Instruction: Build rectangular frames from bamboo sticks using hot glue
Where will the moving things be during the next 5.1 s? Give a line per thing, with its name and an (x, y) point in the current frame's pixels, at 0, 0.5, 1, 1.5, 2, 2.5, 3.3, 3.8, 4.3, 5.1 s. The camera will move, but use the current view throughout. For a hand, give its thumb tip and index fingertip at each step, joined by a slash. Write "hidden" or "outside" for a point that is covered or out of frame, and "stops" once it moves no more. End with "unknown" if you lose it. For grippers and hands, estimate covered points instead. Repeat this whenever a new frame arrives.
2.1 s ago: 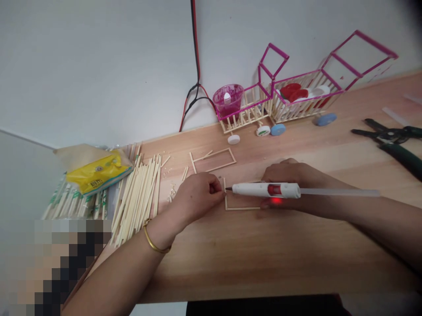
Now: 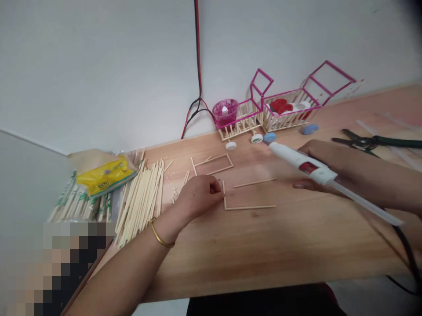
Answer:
white hot glue gun: (307, 164) outside outside (388, 176) stops
single bamboo stick: (254, 183) (254, 183) (254, 183) (249, 183) (247, 191) (247, 190) (246, 189) (248, 189) stops
right hand: (294, 181)/(301, 168) outside unknown

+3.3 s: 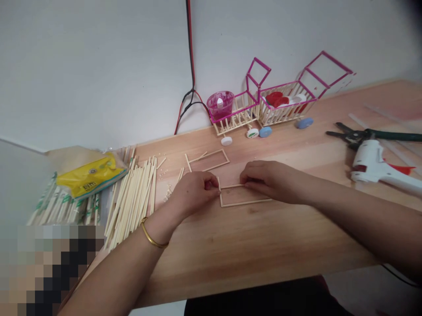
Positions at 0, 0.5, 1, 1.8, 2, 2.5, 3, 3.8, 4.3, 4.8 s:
rectangular bamboo frame: (208, 161) (208, 161) (208, 161) (208, 161) (208, 161) (208, 162) (207, 160) (237, 189) (241, 187) (242, 191)
left hand: (218, 192)/(219, 191) (218, 191)/(218, 191) (218, 191)/(218, 191) (218, 190)/(217, 191) (216, 191)/(217, 191) (194, 166)/(192, 158) (197, 172)/(198, 156) (226, 181)/(229, 178) (222, 176)/(223, 171) (222, 189)/(217, 199)
right hand: (247, 184)/(244, 187) (248, 183)/(244, 187) (247, 183)/(243, 187) (276, 180)/(276, 185) (275, 180)/(275, 185) (271, 176)/(273, 180) (268, 173)/(271, 177) (251, 203)/(244, 186) (254, 199)/(242, 186) (252, 202)/(236, 179)

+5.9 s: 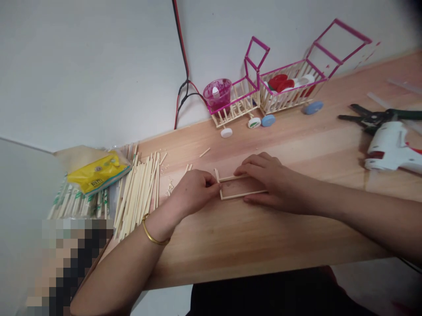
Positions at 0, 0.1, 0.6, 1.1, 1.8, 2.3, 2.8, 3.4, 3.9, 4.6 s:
right hand: (246, 196)/(235, 178) (246, 196)/(235, 178) (245, 197)/(235, 178) (245, 198)/(235, 178) (247, 199)/(234, 175) (279, 192)/(257, 170) (274, 191)/(260, 174) (267, 190)/(258, 173) (260, 173)/(259, 176) (261, 168)/(263, 172)

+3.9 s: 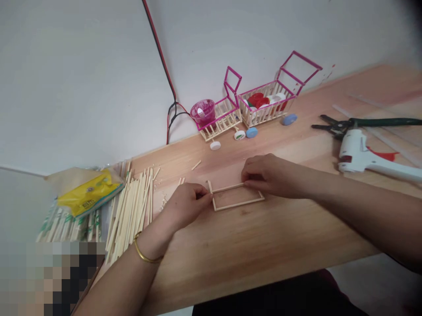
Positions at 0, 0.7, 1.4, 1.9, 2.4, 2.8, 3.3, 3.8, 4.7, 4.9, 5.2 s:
rectangular bamboo frame: (237, 195) (238, 191) (238, 193) (237, 201) (235, 207) (233, 213) (226, 219) (188, 178) (187, 174) stops
L-shaped partial bamboo frame: (228, 207) (227, 203) (226, 204) (226, 205) (224, 207) (225, 213) (217, 217) (222, 218) (227, 218) stops
single bamboo stick: (235, 186) (235, 183) (234, 184) (236, 188) (237, 193) (238, 197) (237, 206) (242, 207) stops
left hand: (212, 195)/(208, 206) (211, 192)/(207, 204) (213, 194)/(211, 200) (210, 195)/(210, 201) (209, 196)/(211, 202) (211, 195)/(210, 202) (207, 197)/(204, 204) (177, 178)/(176, 181) (213, 201)/(216, 205) (212, 199)/(215, 201) (213, 201)/(217, 202)
right hand: (248, 183)/(248, 186) (248, 179)/(250, 181) (246, 180)/(246, 183) (240, 172)/(241, 180) (216, 178)/(211, 179) (220, 181)/(217, 183) (224, 184)/(221, 186) (227, 185)/(225, 188) (227, 183)/(227, 184) (234, 198)/(240, 198) (234, 199)/(237, 202)

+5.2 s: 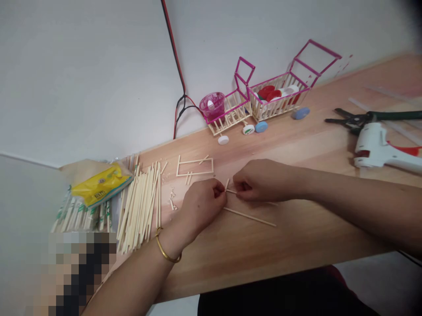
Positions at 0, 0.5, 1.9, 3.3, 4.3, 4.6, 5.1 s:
L-shaped partial bamboo frame: (235, 212) (235, 211) (235, 213) (237, 206) (236, 201) (238, 202) (233, 191)
single bamboo stick: (252, 198) (251, 197) (253, 199) (254, 190) (253, 186) (251, 183) (244, 174)
left hand: (221, 194)/(225, 195) (221, 194)/(225, 195) (221, 195)/(222, 199) (225, 174)/(227, 192) (228, 176)/(228, 190) (231, 181)/(229, 189) (224, 176)/(224, 182)
right hand: (243, 192)/(246, 196) (243, 191)/(245, 195) (240, 181)/(242, 185) (232, 173)/(229, 174) (230, 169)/(227, 168) (229, 171)/(226, 169) (237, 162)/(234, 162)

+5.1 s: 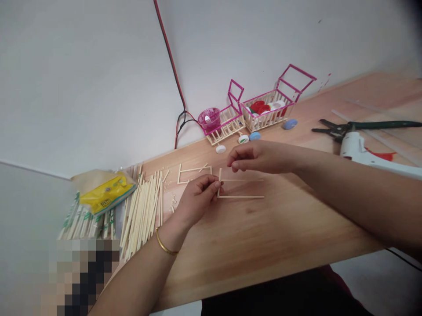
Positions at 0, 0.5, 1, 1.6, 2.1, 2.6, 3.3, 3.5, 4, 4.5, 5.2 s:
L-shaped partial bamboo frame: (230, 197) (220, 215) (206, 194) (215, 206) (215, 207) (214, 215) (233, 193) (226, 195) (224, 194) (232, 187) (227, 187)
single bamboo stick: (240, 180) (234, 201) (210, 170) (203, 169) (208, 172) (222, 183) (255, 192) (249, 195) (245, 198) (252, 191) (249, 191)
left hand: (222, 182)/(222, 189) (227, 187)/(231, 192) (220, 181)/(229, 183) (224, 186)/(226, 187) (227, 189)/(227, 193) (237, 204)/(232, 209) (230, 192)/(235, 195) (228, 200)/(223, 195) (222, 207)/(226, 199) (226, 203)/(230, 197) (231, 212)/(237, 212)
right hand: (233, 169)/(231, 170) (230, 180)/(224, 181) (227, 174)/(227, 178) (225, 180)/(222, 182) (228, 186)/(225, 185) (243, 198)/(241, 199) (262, 216)/(265, 218) (248, 221)/(256, 222) (265, 193)/(262, 195) (360, 166)/(353, 164) (265, 176)/(257, 178)

